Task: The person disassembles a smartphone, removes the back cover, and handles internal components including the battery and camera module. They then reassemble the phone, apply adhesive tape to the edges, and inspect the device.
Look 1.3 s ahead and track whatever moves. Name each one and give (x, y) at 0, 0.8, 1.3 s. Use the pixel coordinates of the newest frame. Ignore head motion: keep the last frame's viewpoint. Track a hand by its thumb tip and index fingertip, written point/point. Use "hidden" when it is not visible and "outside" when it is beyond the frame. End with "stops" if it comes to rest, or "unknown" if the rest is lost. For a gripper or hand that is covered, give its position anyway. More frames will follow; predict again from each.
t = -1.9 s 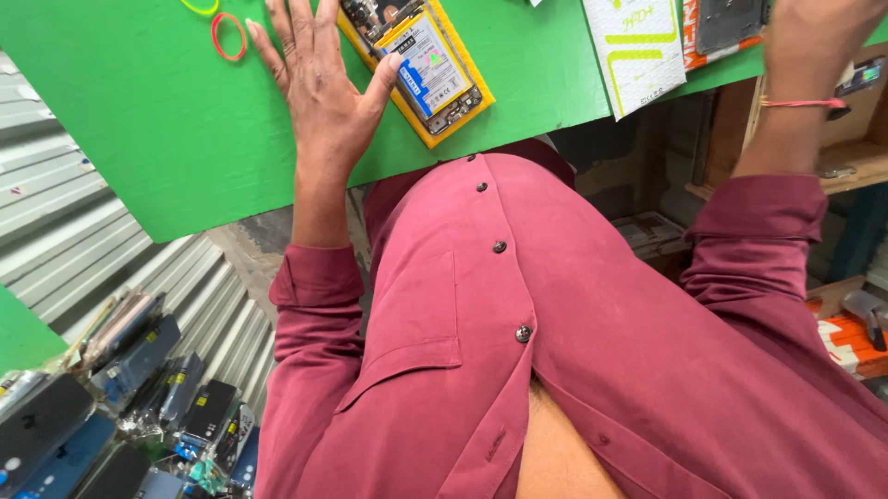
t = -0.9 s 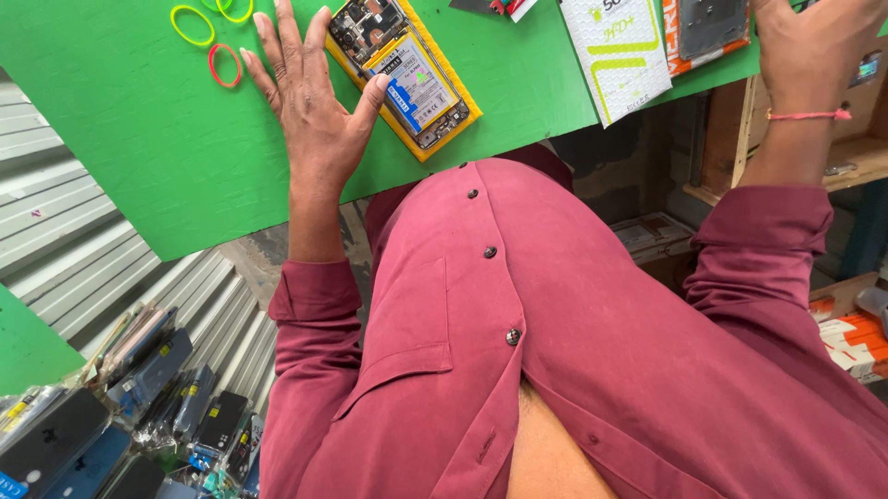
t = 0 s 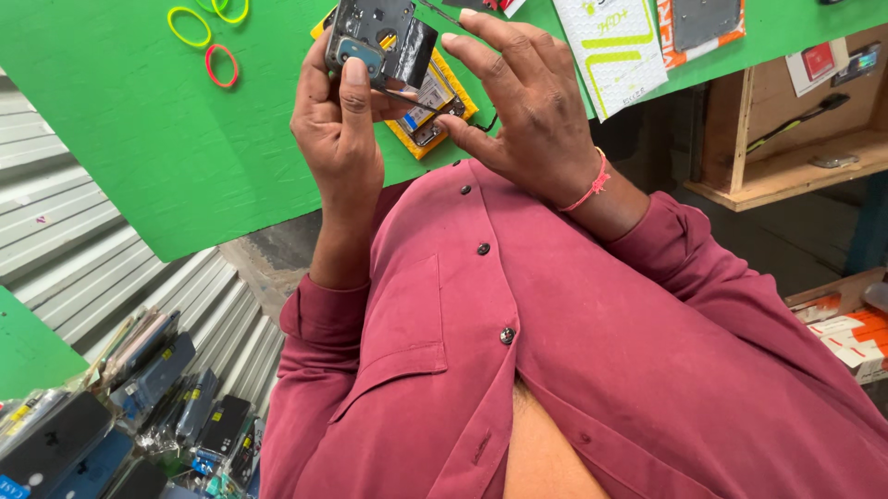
black phone mid-frame with camera cover: (405, 58) (409, 81) (413, 82)
left hand: (351, 65)/(349, 25) (341, 96)/(325, 40) (339, 100)/(343, 61)
right hand: (447, 123)/(456, 43) (509, 101)/(506, 80) (506, 93)/(509, 80)

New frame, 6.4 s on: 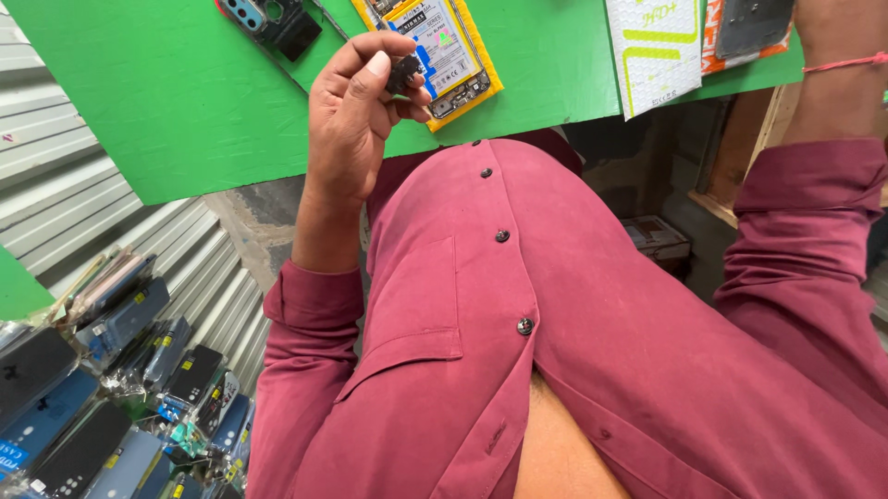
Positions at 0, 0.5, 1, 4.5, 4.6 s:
small black speaker module: (402, 73) (400, 73) hidden hidden (349, 64)
left hand: (376, 58)/(404, 48) (377, 46)/(409, 49) (430, 56)/(455, 93) (345, 38)/(356, 58) (315, 35)/(354, 53)

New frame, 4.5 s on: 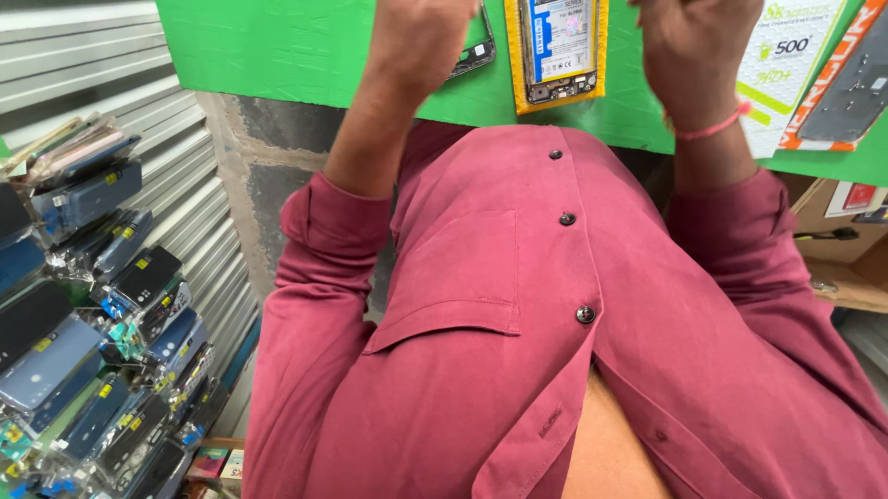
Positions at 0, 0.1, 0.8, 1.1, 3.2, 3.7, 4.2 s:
small black speaker module: hidden (476, 14) (539, 23) (568, 44) (573, 80) (575, 76) (577, 73)
left hand: outside/(477, 10) outside/(486, 4) outside (572, 45)/(570, 23) (552, 73)/(526, 53) unknown
right hand: outside/(635, 15) (614, 9)/(609, 12) (557, 49)/(577, 42) (606, 46)/(623, 37) (596, 76)/(605, 78) (605, 78)/(618, 74) (623, 54)/(625, 62)

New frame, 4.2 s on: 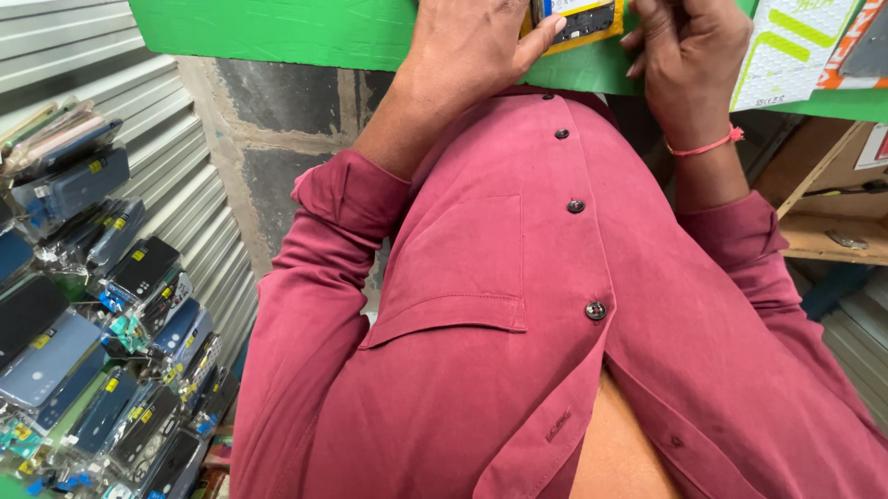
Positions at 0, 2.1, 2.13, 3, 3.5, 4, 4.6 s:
black phone mid-frame with camera cover: (373, 4) (373, 4) (373, 4) (373, 4) (373, 4) (373, 4) outside
small black speaker module: (583, 22) (563, 27) (567, 25) (576, 31) (554, 39) (554, 39) hidden
right hand: outside/(638, 5) (603, 12)/(628, 9) (603, 12)/(627, 9) (602, 14)/(625, 8) outside outside outside

